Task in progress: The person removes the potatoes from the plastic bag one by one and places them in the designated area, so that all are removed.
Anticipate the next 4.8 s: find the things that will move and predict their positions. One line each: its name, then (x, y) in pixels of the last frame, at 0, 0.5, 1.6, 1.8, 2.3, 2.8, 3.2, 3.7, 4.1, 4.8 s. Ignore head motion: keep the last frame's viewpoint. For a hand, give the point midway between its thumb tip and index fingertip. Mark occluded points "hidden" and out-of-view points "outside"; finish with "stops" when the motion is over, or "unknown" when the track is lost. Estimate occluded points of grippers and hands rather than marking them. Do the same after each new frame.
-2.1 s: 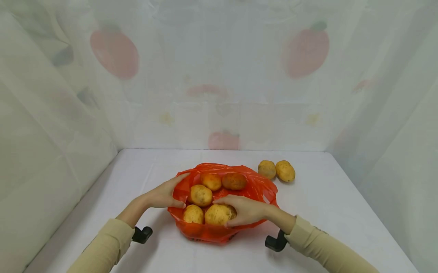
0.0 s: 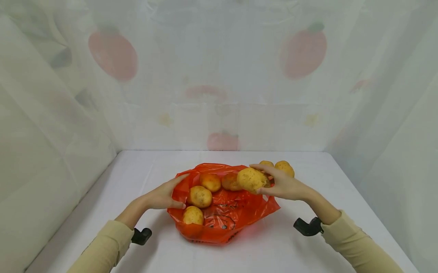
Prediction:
large yellow potato with dark spots: (253, 180) (269, 171) (294, 165) (297, 165) (303, 165) (305, 168) (304, 168) stops
right hand: (249, 180) (267, 172) (293, 164) (296, 163) (303, 163) (304, 165) (303, 165) (301, 165) (300, 166) (300, 168)

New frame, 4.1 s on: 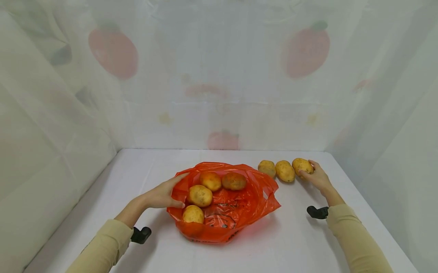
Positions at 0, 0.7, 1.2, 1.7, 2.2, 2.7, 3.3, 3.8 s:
right hand: (301, 166) (301, 168) (301, 167) (300, 167) (302, 167) (305, 164) (300, 157) (289, 153)

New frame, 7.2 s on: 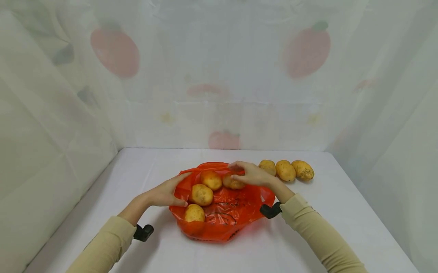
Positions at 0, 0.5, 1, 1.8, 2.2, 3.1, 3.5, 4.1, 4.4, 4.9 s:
oblong brownish potato: (235, 181) (235, 181) (234, 179) (234, 177) (234, 175) (233, 174) (233, 175) (234, 172) (235, 171) (243, 168)
right hand: (225, 174) (226, 176) (227, 175) (229, 173) (228, 174) (228, 173) (228, 174) (230, 171) (232, 171) (242, 167)

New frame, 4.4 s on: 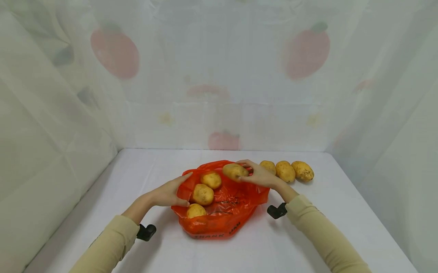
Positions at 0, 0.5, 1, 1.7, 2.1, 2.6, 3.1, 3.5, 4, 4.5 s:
oblong brownish potato: (235, 172) (243, 168) (258, 163) (286, 162) (304, 162) (319, 165) (325, 170) (324, 173) (323, 175) (321, 174)
right hand: (232, 172) (242, 168) (257, 164) (286, 163) (304, 162) (320, 165) (326, 170) (324, 172) (322, 174) (321, 172)

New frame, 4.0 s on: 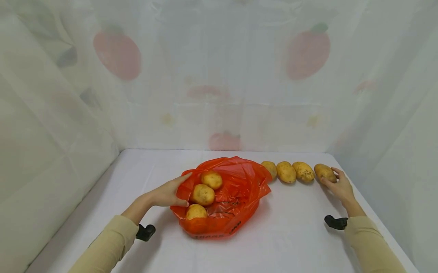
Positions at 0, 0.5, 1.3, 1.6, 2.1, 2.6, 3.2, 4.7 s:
right hand: (324, 174) (323, 172) (322, 172) (323, 171) (324, 170) (315, 165) (294, 161) (236, 180)

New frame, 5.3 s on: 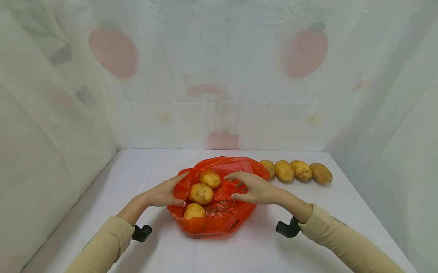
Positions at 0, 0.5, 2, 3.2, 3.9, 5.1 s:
smooth yellow potato: (194, 213) (194, 213) (194, 213) (195, 214) (202, 212) (222, 191)
right hand: (224, 190) (216, 196) (195, 216) (188, 216) (194, 213) (214, 188)

